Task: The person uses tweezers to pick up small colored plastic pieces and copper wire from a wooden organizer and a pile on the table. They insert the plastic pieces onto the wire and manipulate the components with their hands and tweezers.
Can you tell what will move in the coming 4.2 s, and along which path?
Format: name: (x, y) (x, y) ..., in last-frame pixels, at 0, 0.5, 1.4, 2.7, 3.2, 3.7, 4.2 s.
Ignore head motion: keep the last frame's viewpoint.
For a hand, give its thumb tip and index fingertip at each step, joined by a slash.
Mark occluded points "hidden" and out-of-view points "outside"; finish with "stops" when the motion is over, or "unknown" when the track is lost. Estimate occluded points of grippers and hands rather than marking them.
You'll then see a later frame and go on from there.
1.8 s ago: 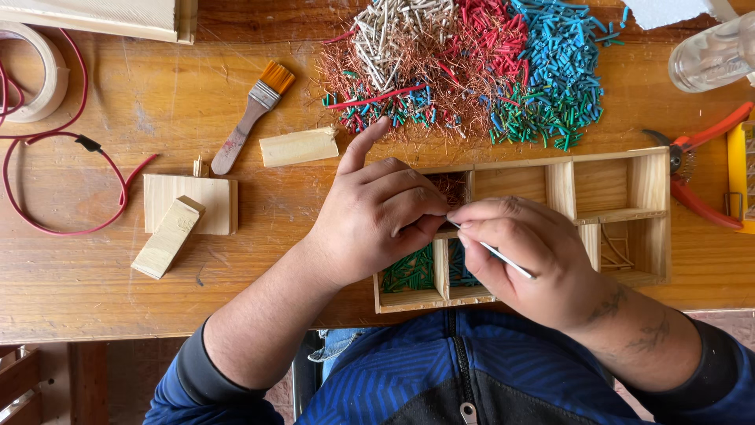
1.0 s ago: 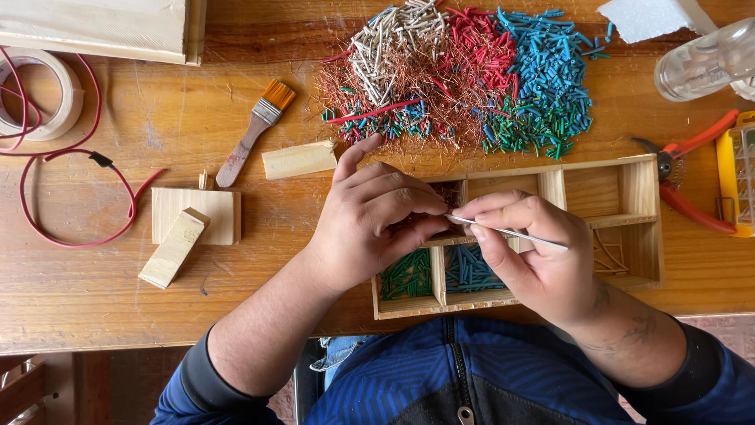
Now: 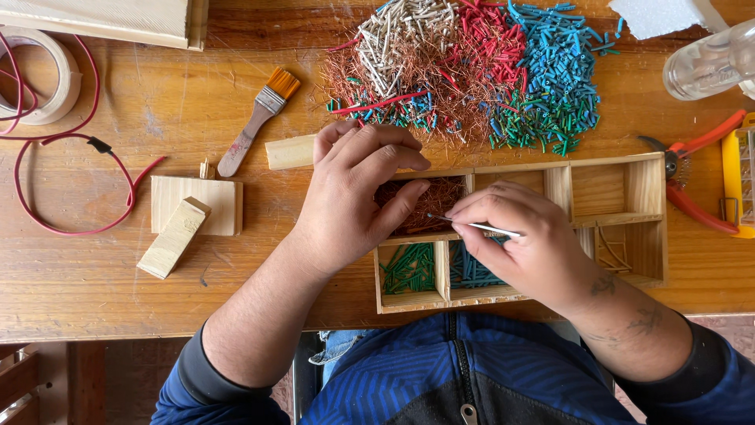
metal tweezers: (478, 227) (509, 207) (517, 243) (518, 239) (515, 248) (508, 236) (494, 234)
left hand: (425, 181)/(423, 168) (445, 222)/(445, 217) (444, 216)/(450, 221) (452, 214)/(450, 216) (456, 214)/(451, 226) (451, 206)/(456, 210) (449, 201)/(443, 207)
right hand: (458, 224)/(457, 224) (492, 216)/(491, 213) (492, 243)/(495, 234) (492, 240)/(502, 234) (486, 247)/(483, 237) (481, 234)/(487, 230) (465, 228)/(466, 226)

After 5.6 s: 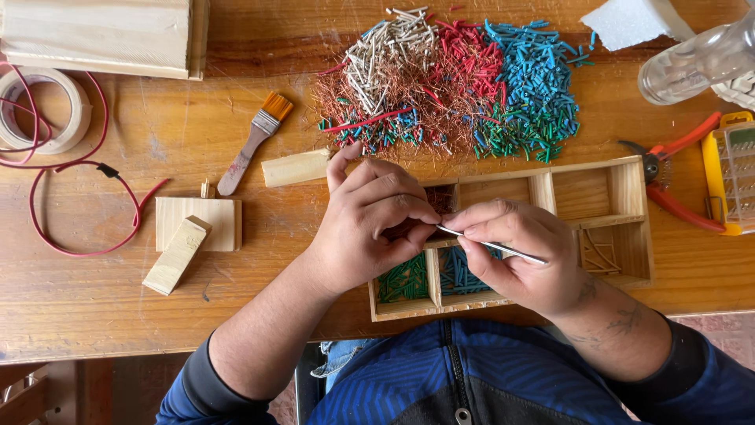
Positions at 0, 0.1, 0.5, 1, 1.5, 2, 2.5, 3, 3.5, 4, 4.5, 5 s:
right hand: (463, 242)/(468, 238) (462, 242)/(468, 238) (456, 246)/(459, 242) (457, 240)/(459, 238) (461, 239)/(463, 235) (458, 239)/(462, 235) (472, 240)/(483, 236) (462, 243)/(471, 239) (471, 247)/(484, 240) (469, 251)/(481, 241) (470, 255)/(480, 251) (470, 254)/(480, 249)

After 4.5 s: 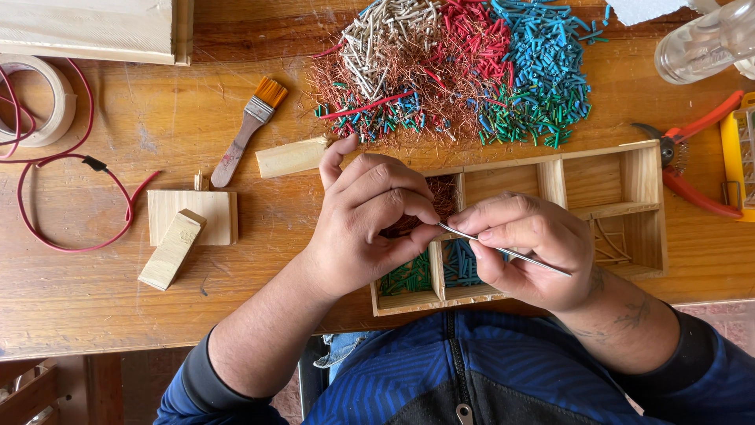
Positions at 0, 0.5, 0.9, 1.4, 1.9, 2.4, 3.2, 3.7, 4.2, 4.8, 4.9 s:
metal tweezers: (505, 249) (504, 248) (504, 248) (504, 245) (496, 244) (491, 238) (494, 244) (492, 239) (488, 240) (514, 224) (532, 223)
small blue plastic piece: hidden hidden hidden hidden hidden hidden hidden hidden hidden (446, 220) (461, 225)
left hand: (444, 219)/(434, 222) (443, 216)/(436, 220) (442, 215)/(436, 221) (442, 217)/(437, 221) (434, 207)/(432, 220) (437, 207)/(432, 211) (426, 190)/(426, 208) (422, 203)/(427, 206) (424, 207)/(427, 209) (417, 198)/(435, 205) (423, 202)/(426, 207)
right hand: (475, 248)/(485, 244) (475, 247)/(485, 242) (472, 244)/(483, 240) (474, 242)/(481, 236) (464, 241)/(470, 235) (463, 237)/(470, 231) (464, 241)/(468, 235) (464, 237)/(471, 229) (465, 242)/(470, 231) (483, 227)/(497, 223) (498, 227)/(513, 223)

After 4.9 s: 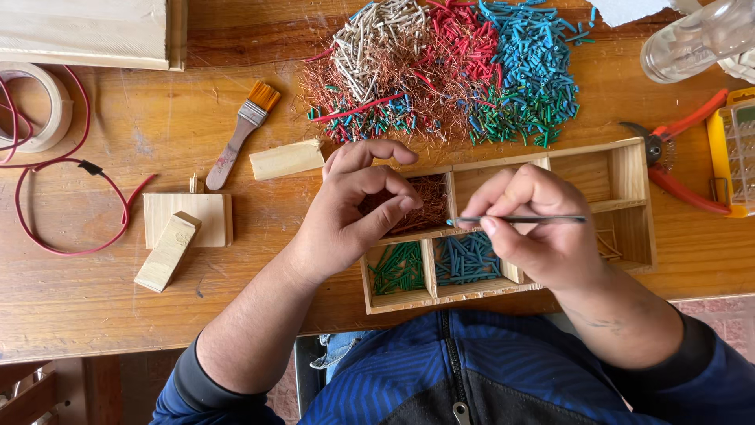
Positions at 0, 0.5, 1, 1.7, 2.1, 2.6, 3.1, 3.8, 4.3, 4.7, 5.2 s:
metal tweezers: (519, 220) (545, 228) (498, 114) (488, 121) (491, 118) (484, 124) (488, 137) (496, 161) (696, 229) (689, 148) (639, 152)
wooden compartment organizer: (505, 227) (505, 227) (505, 227) (505, 227) (505, 227) (505, 227) (505, 227) (505, 227) (505, 227) (505, 227) (489, 250)
small white plastic piece: hidden hidden hidden hidden hidden hidden (445, 126) (442, 187) (613, 246) hidden hidden
left hand: (413, 201)/(416, 205) (387, 177)/(403, 183) (336, 144)/(363, 151) (329, 135)/(353, 142) (341, 140)/(362, 148) (346, 143)/(366, 152) (353, 143)/(369, 152) (367, 160)/(383, 163) (373, 157)/(383, 164) (385, 167)/(394, 174) (360, 177)/(381, 191)
right hand: (486, 224)/(500, 220) (508, 235)/(515, 230) (479, 126)/(475, 117) (477, 133)/(476, 128) (474, 131)/(482, 126) (469, 134)/(476, 130) (487, 126)/(485, 132) (503, 172)/(509, 162) (687, 236)/(701, 231) (677, 148)/(688, 142) (637, 158)/(652, 154)

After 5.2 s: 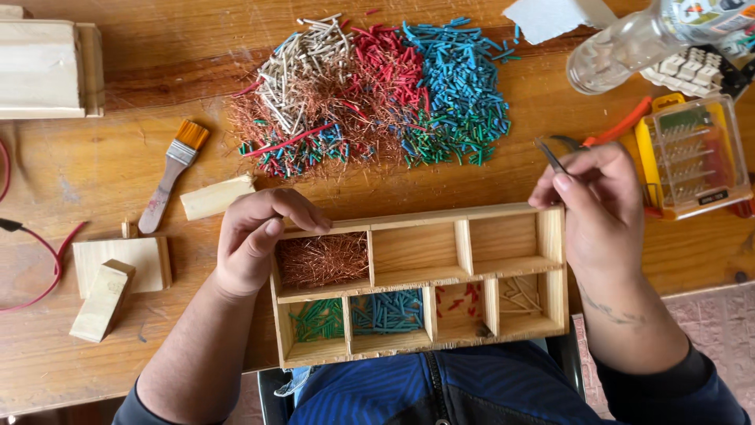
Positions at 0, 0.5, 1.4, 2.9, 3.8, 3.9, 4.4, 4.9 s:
metal tweezers: (564, 172) (523, 172) (433, 137) (401, 138) (440, 117) (440, 112) (436, 154) (361, 249)
wooden compartment organizer: (420, 283) (412, 300) (402, 289) stops
left hand: (280, 224)/(311, 231) (289, 233)/(310, 254) (241, 187)/(266, 194) (260, 189)/(280, 196) (251, 188)/(279, 196) (251, 188)/(278, 197) (252, 185)/(273, 195) (250, 183)/(272, 194)
right hand: (563, 179)/(577, 174) (523, 179)/(521, 156) (436, 133)/(433, 132) (415, 146)/(424, 156) (438, 117)/(433, 126) (439, 111)/(435, 124) (423, 157)/(417, 159) (375, 252)/(381, 255)

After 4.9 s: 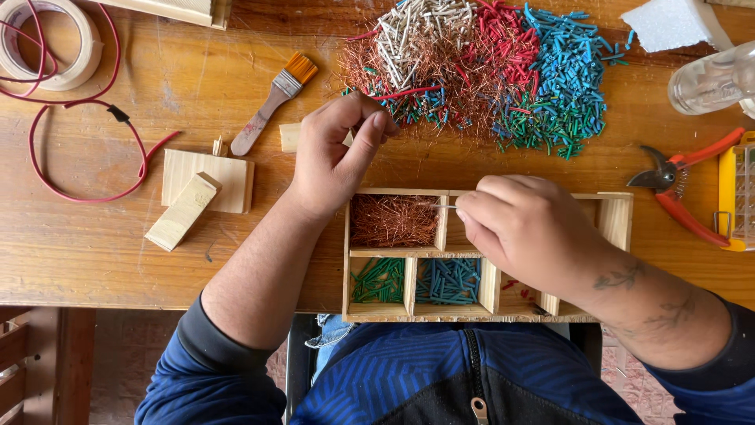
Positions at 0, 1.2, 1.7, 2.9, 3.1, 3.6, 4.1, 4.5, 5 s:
metal tweezers: (454, 208) (499, 71) (477, 58) (500, 48) (508, 44) (521, 106) (449, 214) (444, 233) (492, 172)
small pinch of copper wire strands: hidden hidden hidden (460, 57) (467, 51) (468, 117) (401, 230) hidden hidden
left hand: (383, 115)/(390, 133) (357, 101)/(370, 126) (363, 104)/(380, 125) (368, 106)/(384, 128) stops
right hand: (469, 213)/(474, 217) (511, 77)/(506, 80) (477, 57)/(477, 65) (493, 51)/(489, 47) (502, 45)/(498, 40) (522, 111)/(510, 102) (442, 216)/(441, 224) (455, 235)/(459, 230) (513, 184)/(492, 166)

